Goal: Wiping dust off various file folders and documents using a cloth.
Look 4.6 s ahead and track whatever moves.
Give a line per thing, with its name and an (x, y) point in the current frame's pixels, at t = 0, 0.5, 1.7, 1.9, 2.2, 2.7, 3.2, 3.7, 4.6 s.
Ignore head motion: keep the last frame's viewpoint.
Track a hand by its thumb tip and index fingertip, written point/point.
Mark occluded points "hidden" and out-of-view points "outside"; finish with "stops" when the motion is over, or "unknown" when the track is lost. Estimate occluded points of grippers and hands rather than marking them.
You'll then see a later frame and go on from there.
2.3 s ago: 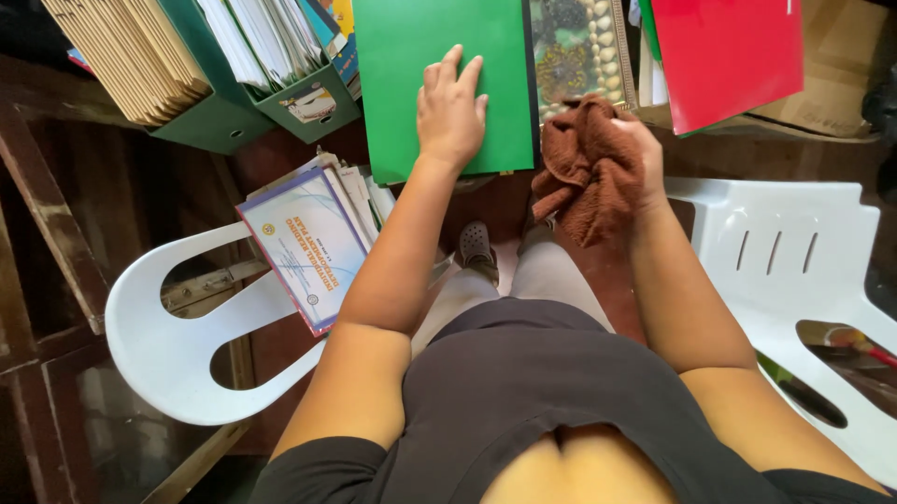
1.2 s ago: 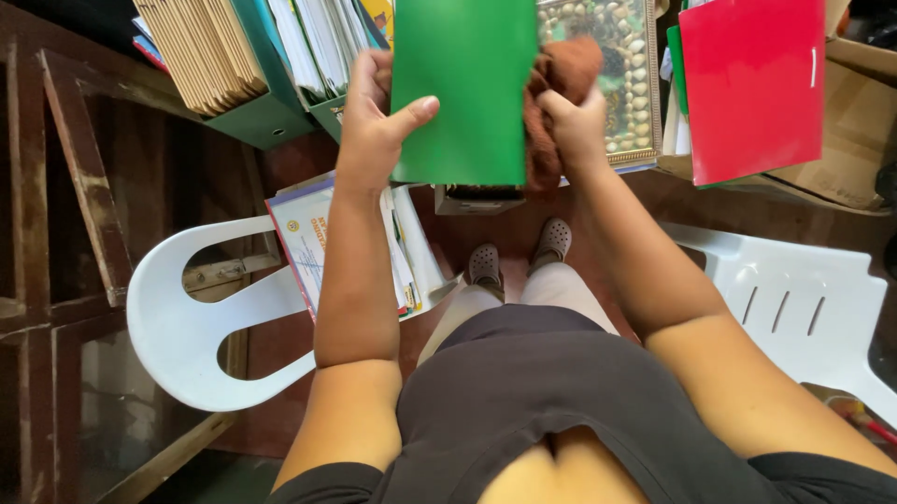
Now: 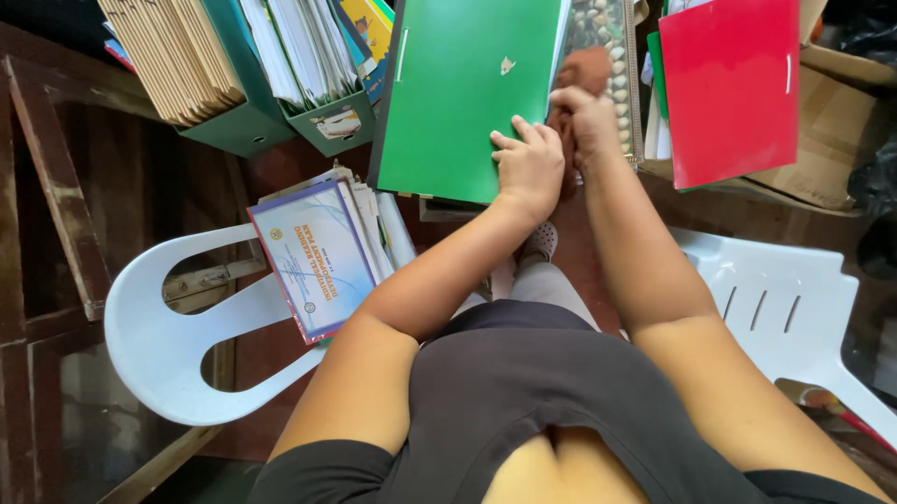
green file folder with papers: (469, 91) (469, 96) (423, 92) (424, 67) (421, 67) (423, 59) (417, 69) (413, 88) (419, 95)
brown cloth: (577, 95) (580, 101) (476, 144) (456, 133) (485, 9) (456, 110) outside (540, 12) (447, 168)
left hand: (539, 146)/(535, 125) (518, 160)/(520, 138) (422, 180)/(419, 161) (433, 184)/(420, 153) (453, 192)/(416, 153) (447, 197)/(415, 176) (455, 194)/(414, 175) (453, 196)/(414, 170) (385, 187)/(308, 167)
right hand: (552, 95)/(559, 108) (565, 96)/(570, 77) (445, 200)/(438, 129) (463, 182)/(434, 155) (511, 41)/(484, 24) (457, 170)/(447, 139) (469, 37)/(458, 8) (544, 38)/(546, 15) (433, 210)/(422, 195)

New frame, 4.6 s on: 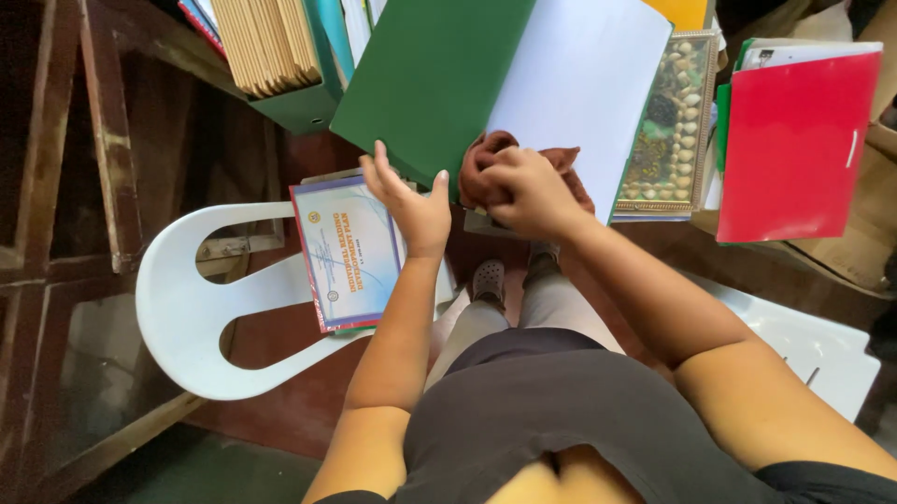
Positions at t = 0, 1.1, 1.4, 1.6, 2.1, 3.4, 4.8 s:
green file folder with papers: (498, 91) (511, 72) (513, 70) (518, 49) (510, 60) (499, 62) (571, 99)
brown cloth: (512, 165) outside outside outside outside (403, 103) (651, 175)
left hand: (445, 175)/(379, 143) (444, 144)/(387, 131) (435, 145)/(378, 133) (438, 141)/(379, 125) (434, 135)/(378, 112) (412, 153)/(380, 120) (602, 190)/(588, 142)
right hand: (490, 204)/(483, 187) outside outside outside outside (439, 119)/(418, 107) (674, 137)/(660, 135)

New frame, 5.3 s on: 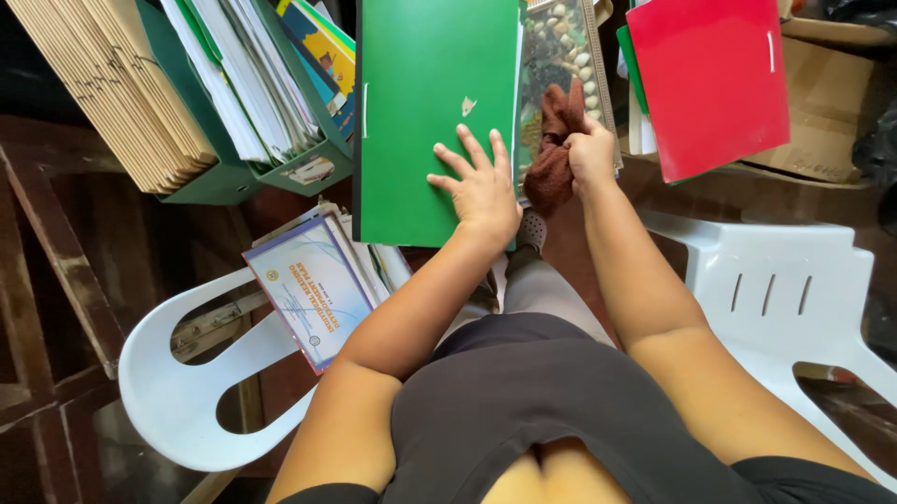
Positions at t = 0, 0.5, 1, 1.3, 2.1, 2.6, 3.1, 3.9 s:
green file folder with papers: (437, 115) (443, 118) (449, 118) (429, 109) (409, 129) (457, 115) (505, 86) (481, 74)
brown cloth: (555, 151) (541, 178) (537, 185) (508, 181) (568, 113) (650, 110) (706, 60) (429, 144)
left hand: (513, 208)/(494, 139) (522, 212)/(493, 130) (518, 188)/(466, 112) (475, 165)/(440, 112) (280, 155)/(268, 111) (313, 127)/(317, 91) (366, 156)/(370, 134) (380, 160)/(343, 121)
right hand: (560, 144)/(565, 108) (521, 151)/(519, 129) (517, 147)/(504, 137) (486, 146)/(480, 125) (545, 83)/(526, 38) (629, 88)/(617, 54) (690, 74)/(716, 69) (428, 214)/(407, 193)

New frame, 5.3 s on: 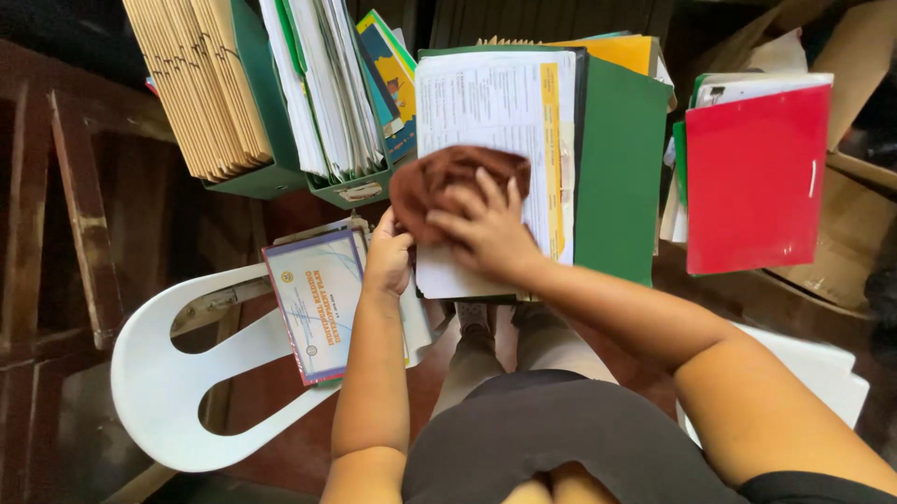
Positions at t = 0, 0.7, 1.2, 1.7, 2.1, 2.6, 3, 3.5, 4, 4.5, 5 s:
green file folder with papers: (554, 171) (583, 168) (594, 156) (605, 161) (604, 159) (611, 159) (629, 166) (629, 156) (612, 158) (598, 164) (602, 174)
brown cloth: (448, 185) (571, 222) (615, 196) (614, 92) (591, 252) (615, 168) (736, 118) (708, 61) (666, 72) (611, 198) (702, 195)
left hand: (422, 234)/(409, 194) (504, 233)/(520, 187) (560, 234)/(580, 177) (566, 229)/(590, 176) (567, 234)/(587, 174) (570, 233)/(589, 175) (587, 238)/(609, 180) (590, 232)/(610, 172) (581, 241)/(591, 180) (573, 245)/(579, 184) (572, 250)/(581, 192)
right hand: (457, 246)/(432, 218) (581, 249)/(584, 213) (612, 232)/(614, 210) (605, 120)/(605, 93) (592, 288)/(587, 270) (607, 217)/(604, 191) (711, 150)/(729, 130) (709, 97)/(704, 75) (672, 113)/(664, 98) (613, 236)/(610, 215) (691, 212)/(712, 190)

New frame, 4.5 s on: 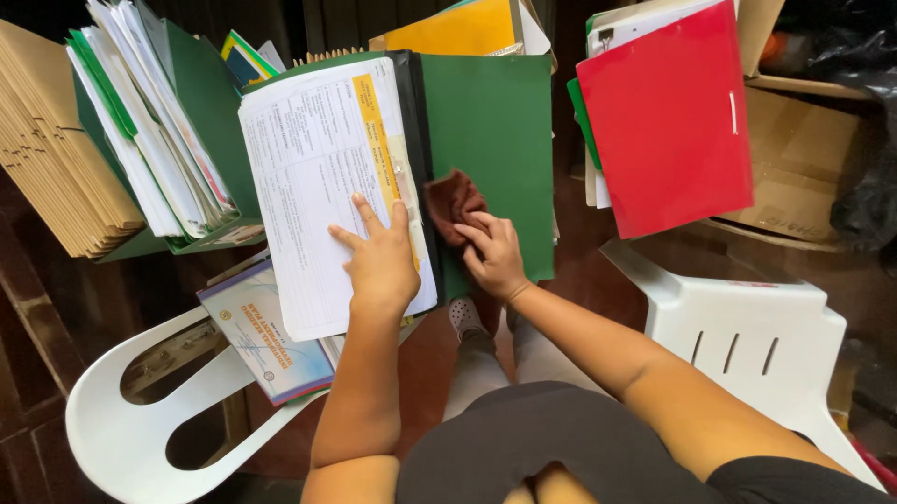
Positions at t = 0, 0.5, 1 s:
green file folder with papers: (409, 185) (405, 199) (397, 204)
brown cloth: (455, 207) (541, 188) (515, 188)
left hand: (401, 274)/(393, 210) (393, 282)/(390, 221) (397, 265)/(387, 244)
right hand: (469, 245)/(456, 226) (538, 206)/(547, 182) (528, 224)/(560, 193)

